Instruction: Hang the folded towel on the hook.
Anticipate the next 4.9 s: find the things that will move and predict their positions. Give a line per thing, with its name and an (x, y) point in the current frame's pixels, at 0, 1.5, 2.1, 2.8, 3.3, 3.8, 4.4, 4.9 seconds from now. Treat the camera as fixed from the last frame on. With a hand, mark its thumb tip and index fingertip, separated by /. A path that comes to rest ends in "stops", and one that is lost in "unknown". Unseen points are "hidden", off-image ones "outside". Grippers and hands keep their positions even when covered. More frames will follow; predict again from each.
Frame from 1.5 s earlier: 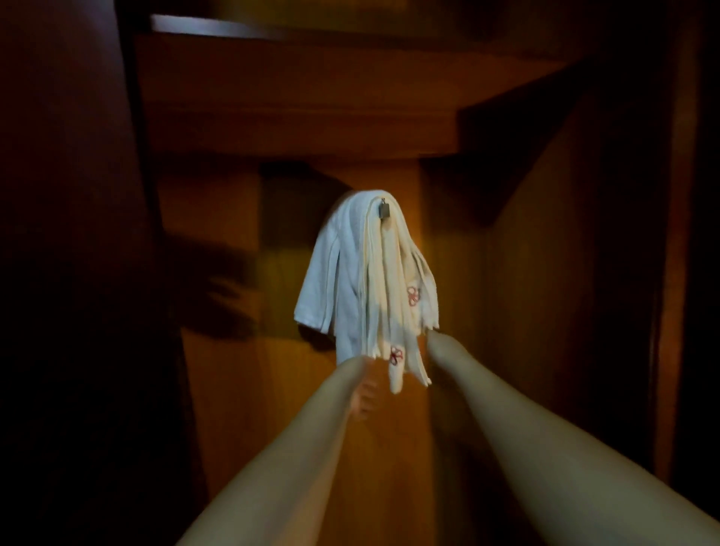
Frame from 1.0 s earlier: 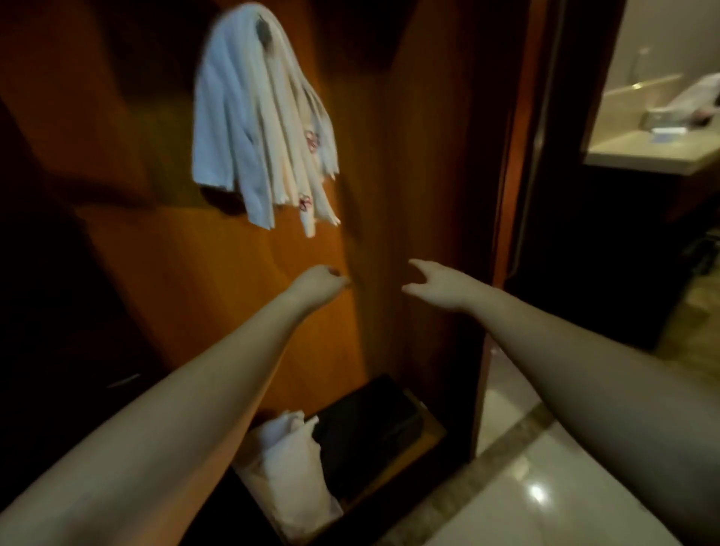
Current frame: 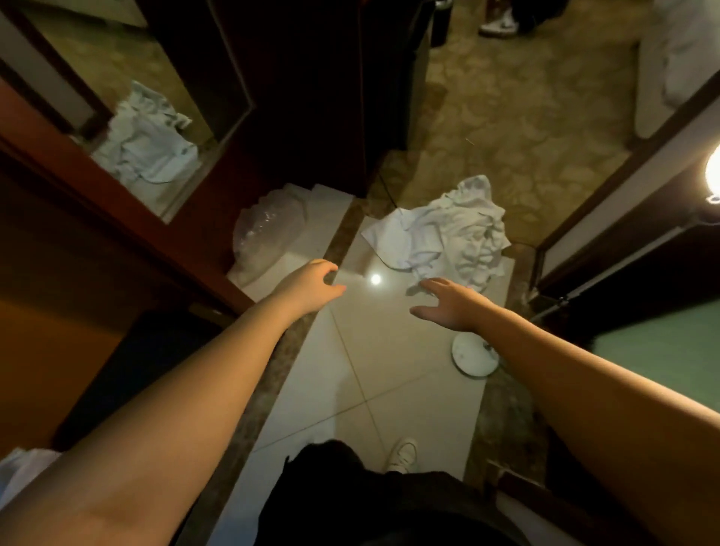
white hand towel with red flower logo: (459, 239) (460, 233) (459, 233) (462, 193) (438, 146) (385, 126) (325, 203) (153, 372)
left hand: (344, 284)/(334, 265) (428, 259)/(427, 259) (437, 264)/(440, 262) (447, 213)/(448, 211) (426, 152)/(432, 148) (411, 103)/(414, 105) (280, 209)/(276, 201) (74, 405)/(74, 380)
right hand: (409, 308)/(419, 279) (446, 270)/(445, 275) (449, 262)/(440, 260) (456, 203)/(454, 203) (455, 145)/(453, 148) (411, 95)/(412, 89) (358, 65)/(350, 87) (130, 124)/(158, 131)

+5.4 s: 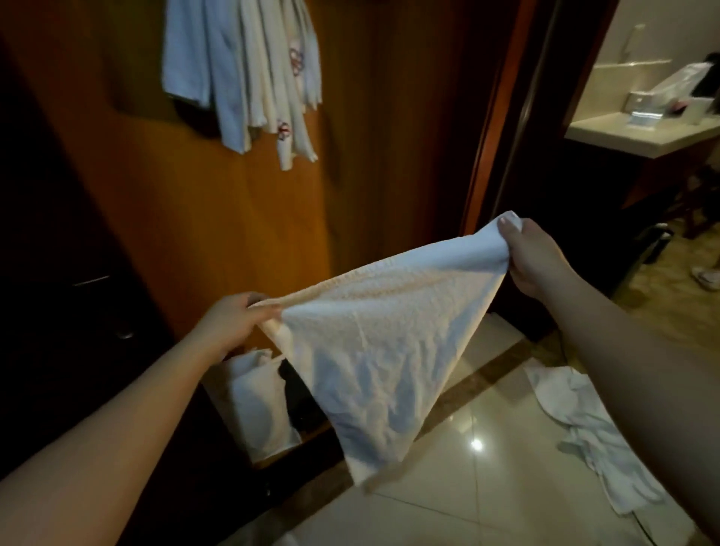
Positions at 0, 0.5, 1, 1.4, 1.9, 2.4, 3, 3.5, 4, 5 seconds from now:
white hand towel with red flower logo: (382, 338) (282, 374) (269, 424) (269, 491) (279, 508) (278, 530) (318, 470) (305, 452) (264, 449) (288, 368)
left hand: (279, 307)/(279, 306) (102, 256)/(132, 254) (109, 315)/(134, 321) (204, 365)/(230, 363) (265, 384)/(284, 380) (280, 403)/(293, 337) (255, 423)/(257, 417) (215, 344)/(215, 319) (201, 345)/(206, 339) (154, 203)/(144, 207)
right hand: (501, 213)/(492, 225) (424, 230)/(421, 254) (369, 309)/(364, 320) (317, 348)/(305, 347) (281, 370)/(254, 369) (304, 352)/(280, 343) (331, 324)/(311, 339) (371, 338)/(362, 338) (353, 358)/(351, 353) (414, 215)/(382, 210)

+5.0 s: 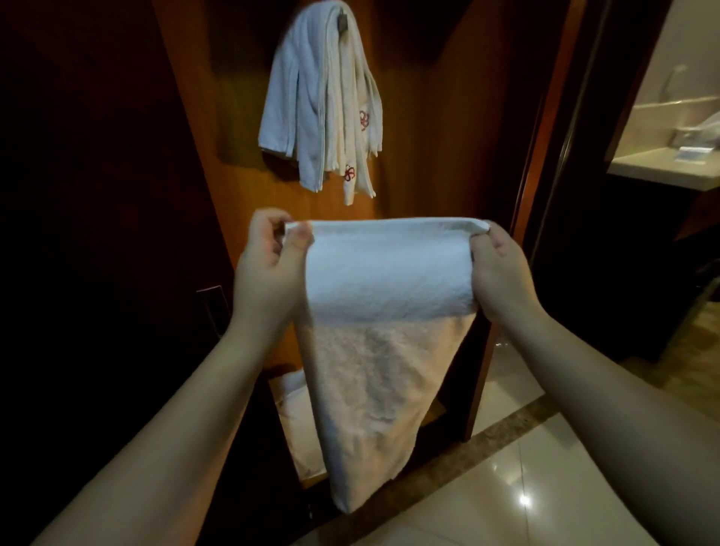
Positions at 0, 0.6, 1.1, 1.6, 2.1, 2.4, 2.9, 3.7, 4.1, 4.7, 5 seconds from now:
white hand towel with red flower logo: (380, 343) (388, 364) (373, 387) (372, 421) (364, 429) (371, 424) (385, 403) (384, 354) (347, 335) (344, 321) (357, 313)
left hand: (305, 223)/(300, 225) (326, 248)/(355, 257) (315, 290)/(333, 293) (354, 338)/(369, 333) (349, 332)/(378, 330) (369, 335)/(391, 334) (337, 327)/(382, 314) (363, 240)/(369, 240) (329, 189)/(329, 195) (325, 170)/(328, 175) (321, 153)/(328, 161)
right hand: (473, 234)/(448, 230) (446, 268)/(414, 278) (422, 285)/(401, 289) (372, 334)/(353, 340) (380, 327)/(354, 333) (376, 331)/(352, 342) (397, 300)/(369, 314) (402, 283)/(370, 311) (382, 333)/(356, 345) (372, 330)/(371, 320) (391, 307)/(382, 312)

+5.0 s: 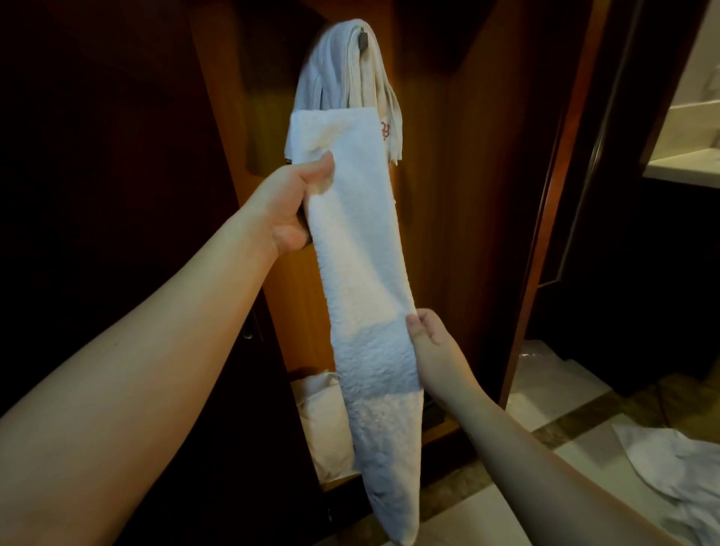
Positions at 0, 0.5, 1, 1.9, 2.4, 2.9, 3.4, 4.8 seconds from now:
white hand towel with red flower logo: (371, 315) (375, 329) (400, 344) (419, 217) (414, 216) (408, 239) (407, 238) (386, 210)
left hand: (338, 165)/(344, 171) (333, 164)/(334, 171) (319, 222)/(329, 241) (430, 306)/(382, 253) (361, 293)/(357, 266) (297, 337)/(294, 315) (284, 316)/(278, 297) (354, 371)/(347, 350)
right hand: (405, 310)/(396, 315) (405, 397)/(375, 382) (430, 328)/(384, 336) (437, 136)/(414, 159) (447, 124)/(418, 143) (474, 160)/(451, 178) (489, 153)/(471, 174) (438, 155)/(404, 170)

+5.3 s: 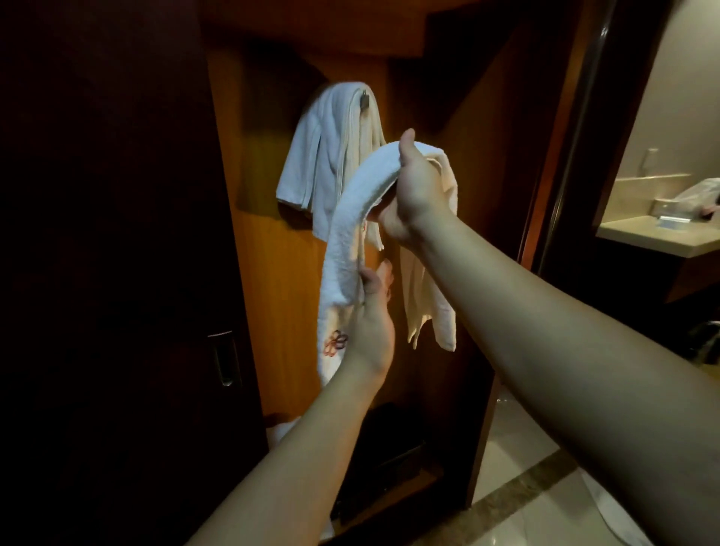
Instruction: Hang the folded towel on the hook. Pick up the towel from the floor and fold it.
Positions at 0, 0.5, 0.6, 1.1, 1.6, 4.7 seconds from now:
white hand towel with red flower logo: (386, 218) (381, 150) (372, 150) (389, 77) (370, 55) (340, 136)

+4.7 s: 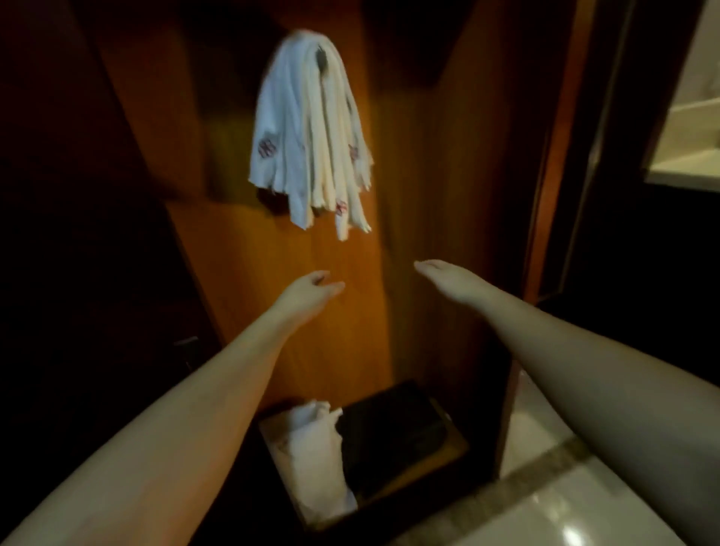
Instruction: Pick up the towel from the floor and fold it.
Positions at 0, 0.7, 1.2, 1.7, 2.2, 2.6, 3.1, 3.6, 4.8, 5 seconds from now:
left hand: (343, 279)/(329, 270) (607, 464)/(586, 427) outside/(710, 487) outside outside/(712, 485) outside outside outside outside outside
right hand: (414, 261)/(419, 263) (668, 531)/(661, 488) outside outside outside outside outside outside outside outside

